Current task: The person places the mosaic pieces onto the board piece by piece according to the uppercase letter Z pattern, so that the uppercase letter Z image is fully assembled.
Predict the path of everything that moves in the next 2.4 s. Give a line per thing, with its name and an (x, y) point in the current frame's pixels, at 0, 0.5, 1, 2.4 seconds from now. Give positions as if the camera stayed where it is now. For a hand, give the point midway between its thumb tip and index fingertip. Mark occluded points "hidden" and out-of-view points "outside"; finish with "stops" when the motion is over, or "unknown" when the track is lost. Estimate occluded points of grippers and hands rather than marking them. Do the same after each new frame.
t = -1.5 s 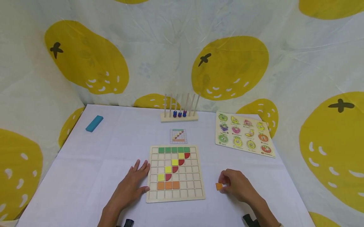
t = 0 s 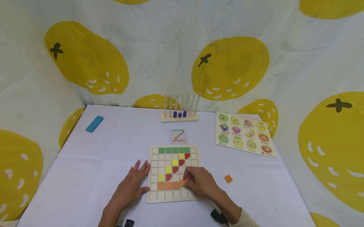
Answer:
orange square mosaic tile: (229, 179) (229, 179) hidden (212, 182)
right hand: (187, 185) (188, 186) (212, 177) (218, 185)

